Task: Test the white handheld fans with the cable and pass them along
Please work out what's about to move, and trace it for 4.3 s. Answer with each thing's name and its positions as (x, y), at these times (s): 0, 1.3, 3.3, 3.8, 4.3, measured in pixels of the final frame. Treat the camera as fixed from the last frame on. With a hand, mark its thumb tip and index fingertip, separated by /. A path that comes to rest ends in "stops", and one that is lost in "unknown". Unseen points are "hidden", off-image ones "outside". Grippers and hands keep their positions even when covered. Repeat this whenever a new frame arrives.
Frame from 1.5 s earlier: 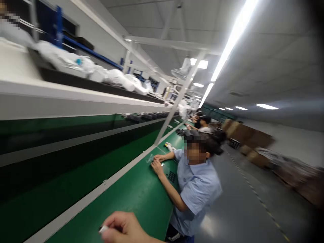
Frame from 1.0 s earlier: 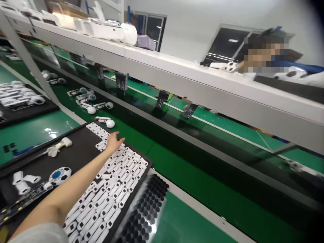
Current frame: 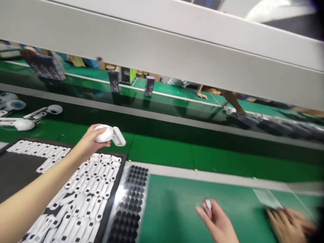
white charging cable: (209, 205) outside hidden hidden hidden
white handheld fan: (110, 135) outside (290, 210) stops
white handheld fan: (18, 124) (18, 124) (18, 124) (54, 129) (120, 132)
left hand: (105, 128)/(105, 126) (231, 236)/(223, 236) (126, 136)/(122, 131) (75, 133)/(80, 131) (125, 134)/(124, 129)
right hand: (195, 207)/(203, 211) outside unknown

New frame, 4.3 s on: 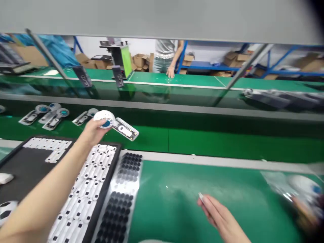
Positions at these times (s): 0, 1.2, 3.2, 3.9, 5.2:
white charging cable: hidden outside hidden outside (246, 228)
white handheld fan: (115, 125) outside (267, 145) stops
white handheld fan: (85, 117) (85, 117) (148, 125) outside (242, 179)
left hand: (106, 120)/(107, 116) (236, 208)/(222, 201) (142, 130)/(144, 131) (237, 240)/(226, 229) (239, 185)/(228, 179)

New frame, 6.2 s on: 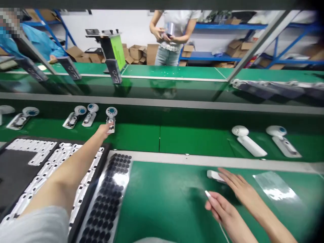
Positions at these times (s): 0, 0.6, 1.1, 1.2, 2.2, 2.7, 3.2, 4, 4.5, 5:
white charging cable: (208, 194) (220, 240) outside outside (222, 219) (217, 211) (211, 202) outside outside outside
white handheld fan: (109, 149) (225, 239) outside outside (221, 178) outside stops
white handheld fan: (90, 115) (90, 115) (90, 115) (90, 115) (90, 115) (90, 115) (145, 131) outside outside (231, 206)
right hand: (219, 191)/(214, 181) outside outside outside (227, 223)/(215, 218) unknown

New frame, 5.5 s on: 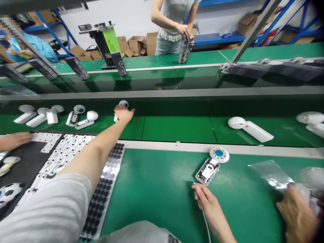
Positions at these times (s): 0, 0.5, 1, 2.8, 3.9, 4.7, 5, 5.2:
white charging cable: (195, 185) (183, 189) (182, 226) (188, 183) outside (190, 228) (188, 195) (190, 183)
white handheld fan: (122, 109) (151, 142) (174, 217) (203, 162) stops
white handheld fan: (86, 120) (86, 120) (86, 120) (111, 119) outside (155, 170) (189, 163) (190, 160)
left hand: (134, 111)/(123, 107) (152, 144)/(156, 145) (177, 216)/(177, 201) (117, 121)/(113, 117) (185, 235)/(179, 219) (163, 148)/(161, 150) (196, 153)/(186, 151) (191, 147)/(179, 140)
right hand: (195, 185)/(191, 187) (186, 189)/(181, 195) (185, 230)/(180, 240) (196, 191)/(192, 190) outside (195, 232)/(190, 241) (189, 196)/(184, 200) (191, 183)/(186, 185)

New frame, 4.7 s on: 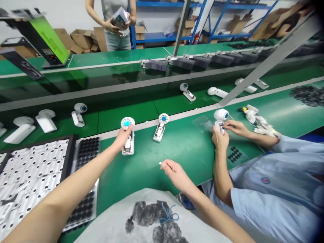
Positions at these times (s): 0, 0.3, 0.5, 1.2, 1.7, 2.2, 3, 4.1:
white charging cable: (161, 164) (159, 151) (160, 144) (152, 142) (149, 158) (150, 167) (167, 142) (167, 138)
white handheld fan: (128, 135) (154, 129) (154, 127) stops
white handheld fan: (78, 114) (78, 114) (78, 114) (116, 118) (138, 151) (142, 165) (162, 128) (162, 127)
white handheld fan: (46, 120) (46, 120) (46, 120) (46, 120) (46, 120) (46, 120) (46, 120) (95, 116)
left hand: (133, 125)/(134, 129) (159, 124)/(154, 126) (156, 121)/(148, 120) (120, 118)/(122, 122) (144, 147)/(146, 143) (150, 159)/(149, 155) (163, 127)/(161, 128) (101, 120)/(100, 119)
right hand: (163, 164)/(162, 171) (159, 150)/(158, 156) (159, 143)/(158, 148) (153, 141)/(151, 148) (150, 157)/(148, 165) (149, 169)/(149, 178) (166, 141)/(164, 144) (167, 136)/(166, 140)

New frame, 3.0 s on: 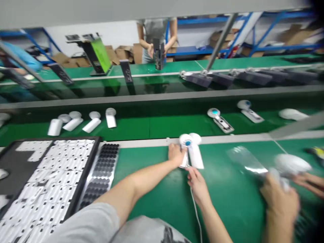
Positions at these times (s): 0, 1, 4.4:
white charging cable: (188, 169) (190, 162) (169, 182)
white handheld fan: (111, 117) (119, 123) (171, 153)
white handheld fan: (92, 122) (92, 122) (124, 189)
left hand: (185, 148)/(182, 148) (124, 127)/(123, 125) (160, 172)/(156, 168)
right hand: (188, 167)/(184, 169) (190, 161)/(187, 164) (168, 185)/(167, 184)

